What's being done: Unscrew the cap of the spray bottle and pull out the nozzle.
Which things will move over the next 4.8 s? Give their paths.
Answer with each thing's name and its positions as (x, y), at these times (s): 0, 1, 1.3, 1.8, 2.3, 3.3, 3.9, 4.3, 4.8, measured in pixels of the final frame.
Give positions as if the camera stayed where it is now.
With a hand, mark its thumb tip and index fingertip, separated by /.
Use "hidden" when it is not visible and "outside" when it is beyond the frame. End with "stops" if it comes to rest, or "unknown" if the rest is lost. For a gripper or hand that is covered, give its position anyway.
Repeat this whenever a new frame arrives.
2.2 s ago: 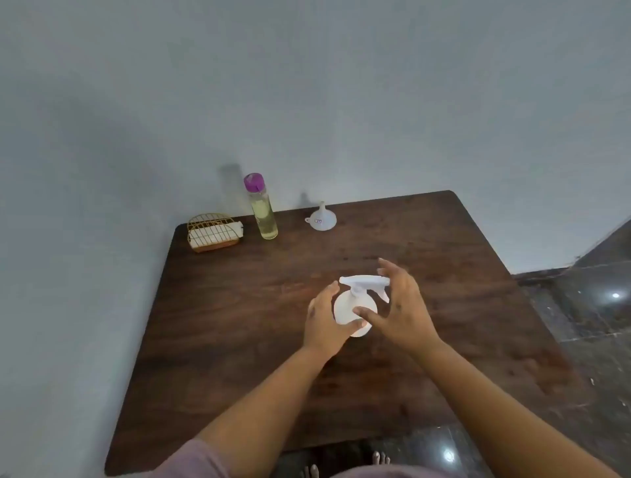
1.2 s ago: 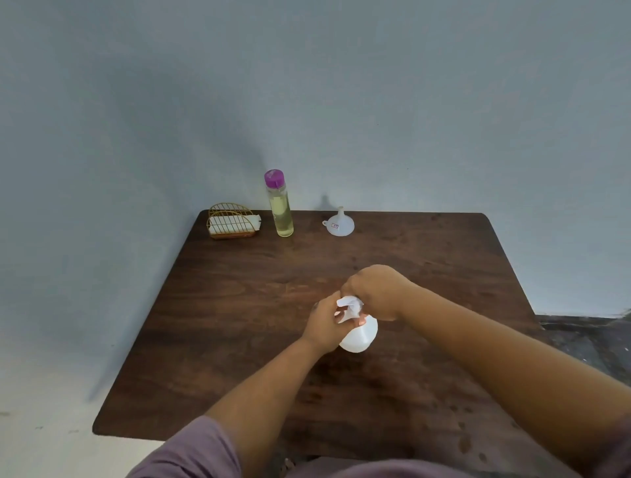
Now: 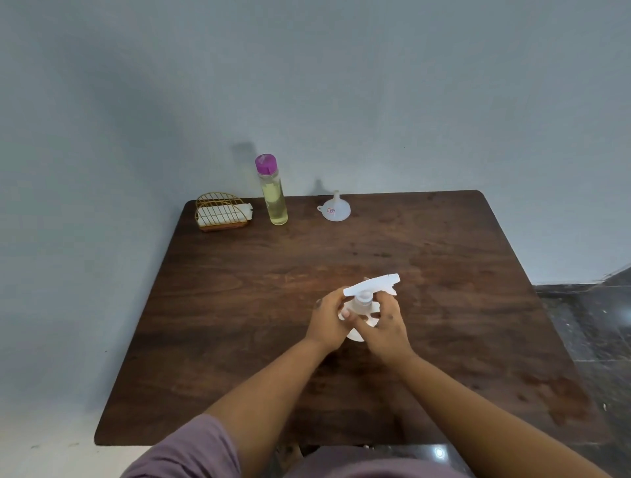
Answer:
white trigger spray nozzle with tube: (370, 288) (366, 287) (363, 286) (353, 281) (357, 283) (354, 284) (350, 277) (355, 274) (369, 245)
left hand: (358, 313)/(361, 295) (360, 311)/(359, 291) (357, 313)/(356, 296) (359, 314)/(350, 295) (362, 312)/(353, 297) (359, 315)/(351, 300) (358, 313)/(348, 296) stops
right hand: (347, 307)/(359, 298) (347, 308)/(361, 295) (347, 300)/(353, 291) (353, 300)/(356, 283) (350, 306)/(355, 282) (346, 305)/(355, 281) (345, 306)/(353, 266) (353, 296)/(360, 284) (363, 266)/(371, 251)

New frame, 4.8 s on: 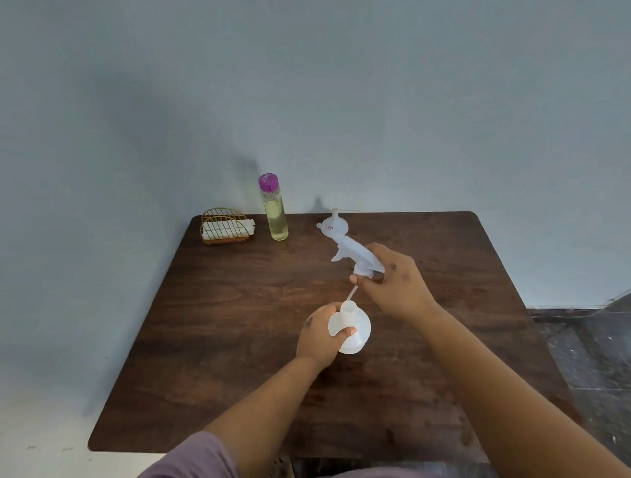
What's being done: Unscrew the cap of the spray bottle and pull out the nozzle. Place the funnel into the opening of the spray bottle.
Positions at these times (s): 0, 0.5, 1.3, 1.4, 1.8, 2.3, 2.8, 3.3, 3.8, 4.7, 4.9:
white trigger spray nozzle with tube: (359, 256) (410, 212) (454, 265) (451, 275) (441, 318) (433, 345) (425, 353) (425, 354) (420, 349) (415, 358) (415, 358)
left hand: (353, 325)/(342, 306) (352, 327)/(342, 308) (354, 327)/(342, 305) (354, 327)/(342, 305) (349, 325)/(336, 307) (350, 325)/(338, 306) (349, 326)/(335, 303) (347, 323)/(335, 302) (351, 322)/(337, 300) (312, 231)/(307, 222) (315, 226)/(309, 219)
right hand: (354, 276)/(361, 262) (395, 233)/(406, 224) (447, 252)/(445, 259) (445, 263)/(444, 269) (436, 300)/(432, 306) (427, 327)/(429, 333) (422, 346)/(446, 356) (419, 349)/(440, 348) (420, 343)/(438, 331) (338, 234)/(350, 224) (331, 227)/(343, 217)

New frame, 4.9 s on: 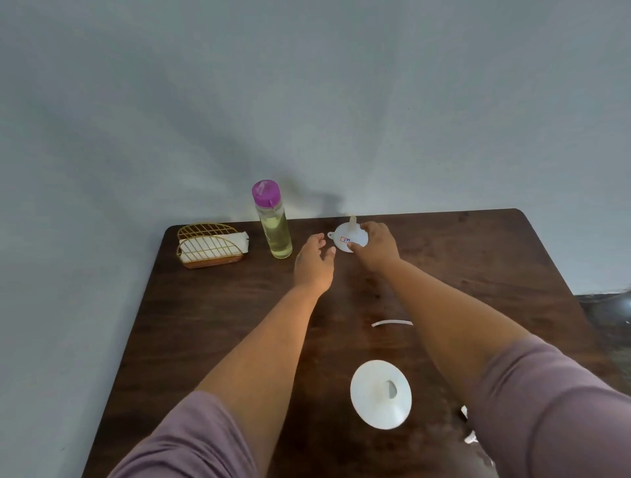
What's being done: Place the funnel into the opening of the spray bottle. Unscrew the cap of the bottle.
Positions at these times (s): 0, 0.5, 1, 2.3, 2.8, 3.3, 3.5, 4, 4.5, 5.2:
white plastic funnel: (350, 236) (346, 240) (357, 273) (393, 369) (393, 377) (396, 378) (395, 380) (388, 385) stops
left hand: (331, 248)/(321, 235) (338, 246)/(321, 230) (344, 281)/(354, 245) (364, 361)/(366, 345) (364, 376)/(374, 363) (376, 371)/(372, 354) (369, 365)/(359, 341) (352, 344)/(342, 320) (314, 287)/(303, 267) (270, 232)/(239, 201)
right hand: (350, 244)/(363, 228) (352, 230)/(356, 224) (369, 252)/(366, 260) (426, 367)/(410, 362) (426, 370)/(409, 366) (426, 364)/(409, 366) (431, 360)/(415, 366) (420, 346)/(415, 335) (374, 295)/(379, 283) (273, 217)/(292, 184)

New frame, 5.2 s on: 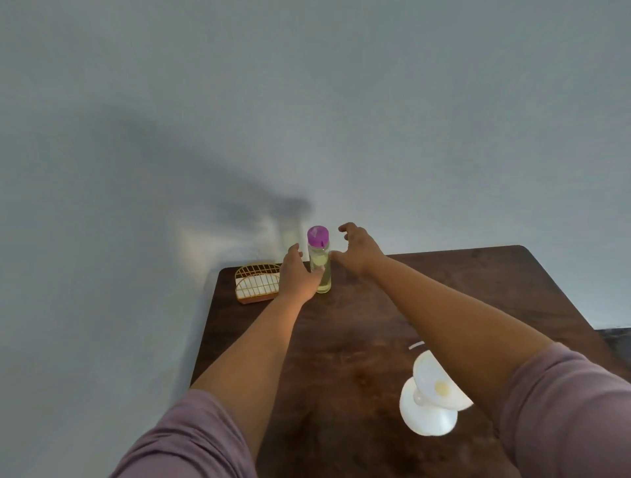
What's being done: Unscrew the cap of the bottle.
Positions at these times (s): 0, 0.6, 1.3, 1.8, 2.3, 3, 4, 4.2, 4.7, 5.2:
clear bottle of yellow liquid: (320, 265) (320, 268) (329, 343) (345, 422) (347, 429) stops
purple bottle cap: (318, 237) (315, 236) (323, 306) (339, 389) (339, 406) (340, 402) (339, 400) (339, 402) (345, 408) (341, 403)
left hand: (324, 265)/(297, 242) (329, 256)/(316, 243) (344, 332)/(330, 310) (361, 419)/(346, 389) (365, 430)/(354, 400) (364, 433)/(357, 400) (364, 436)/(356, 411) (359, 436)/(352, 411) (366, 434)/(354, 399) (360, 437)/(354, 403)
right hand: (329, 252)/(341, 227) (311, 248)/(315, 225) (320, 327)/(317, 293) (337, 416)/(330, 369) (330, 420)/(336, 392) (348, 416)/(339, 391) (330, 408)/(340, 387) (331, 410)/(339, 390) (354, 423)/(327, 398) (330, 420)/(343, 390)

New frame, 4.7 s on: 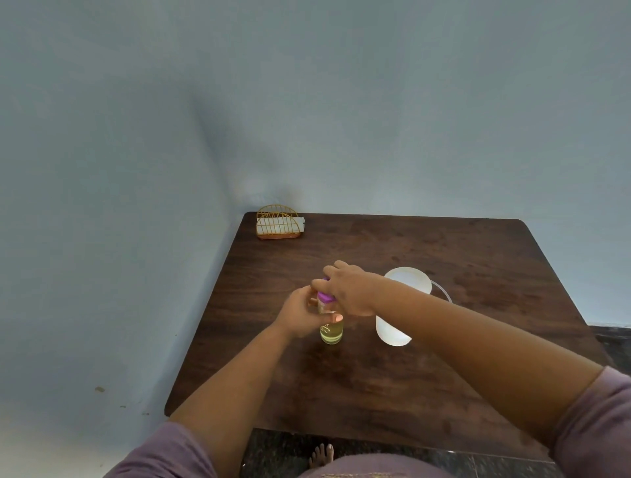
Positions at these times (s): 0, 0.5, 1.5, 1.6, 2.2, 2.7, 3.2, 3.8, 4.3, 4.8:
purple bottle cap: (325, 294) (323, 288) (322, 294) (320, 289) (321, 287) (321, 289) (321, 292) (323, 289) (322, 287) (337, 279)
right hand: (330, 303)/(313, 286) (312, 296)/(326, 282) (310, 309)/(307, 273) (307, 293)/(323, 270) (314, 287)/(325, 276) (311, 295)/(319, 275) (310, 298)/(321, 277) (316, 298)/(317, 278) (312, 286)/(321, 278) (329, 292)/(326, 271)

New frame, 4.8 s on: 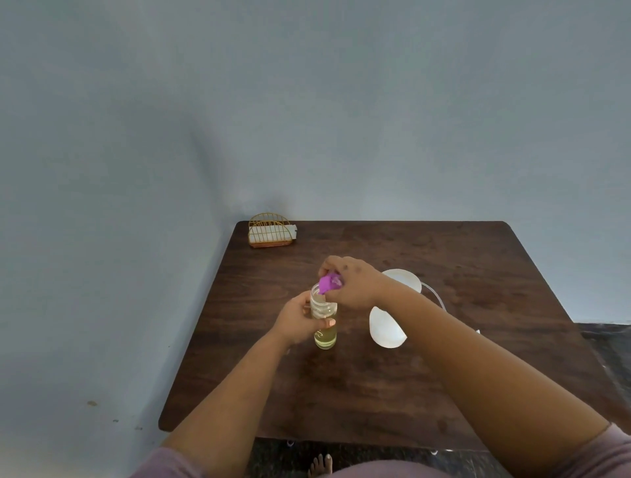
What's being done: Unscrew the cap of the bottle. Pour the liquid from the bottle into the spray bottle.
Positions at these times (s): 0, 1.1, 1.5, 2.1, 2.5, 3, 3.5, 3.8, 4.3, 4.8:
clear bottle of yellow liquid: (324, 317) (325, 319) (326, 319) (368, 324) (421, 342) (472, 325) (446, 291) (454, 290) (458, 289) (461, 290)
purple bottle cap: (330, 283) (464, 379) (462, 382) stops
left hand: (333, 326)/(328, 298) (338, 321)/(323, 299) (339, 319)/(324, 299) (387, 316)/(369, 291) (446, 344)/(417, 305) (377, 300)/(368, 305) (376, 289)/(377, 296) (375, 291)/(375, 292) (368, 288)/(369, 288) (373, 294)/(373, 293)
right hand: (322, 295)/(319, 275) (455, 393)/(466, 372) (443, 392)/(466, 374) (374, 353)/(388, 297) (404, 341)/(409, 302) (449, 322)/(457, 295) (430, 299)/(431, 276) (431, 302)/(432, 274) (430, 300)/(428, 270) (432, 303)/(431, 274)

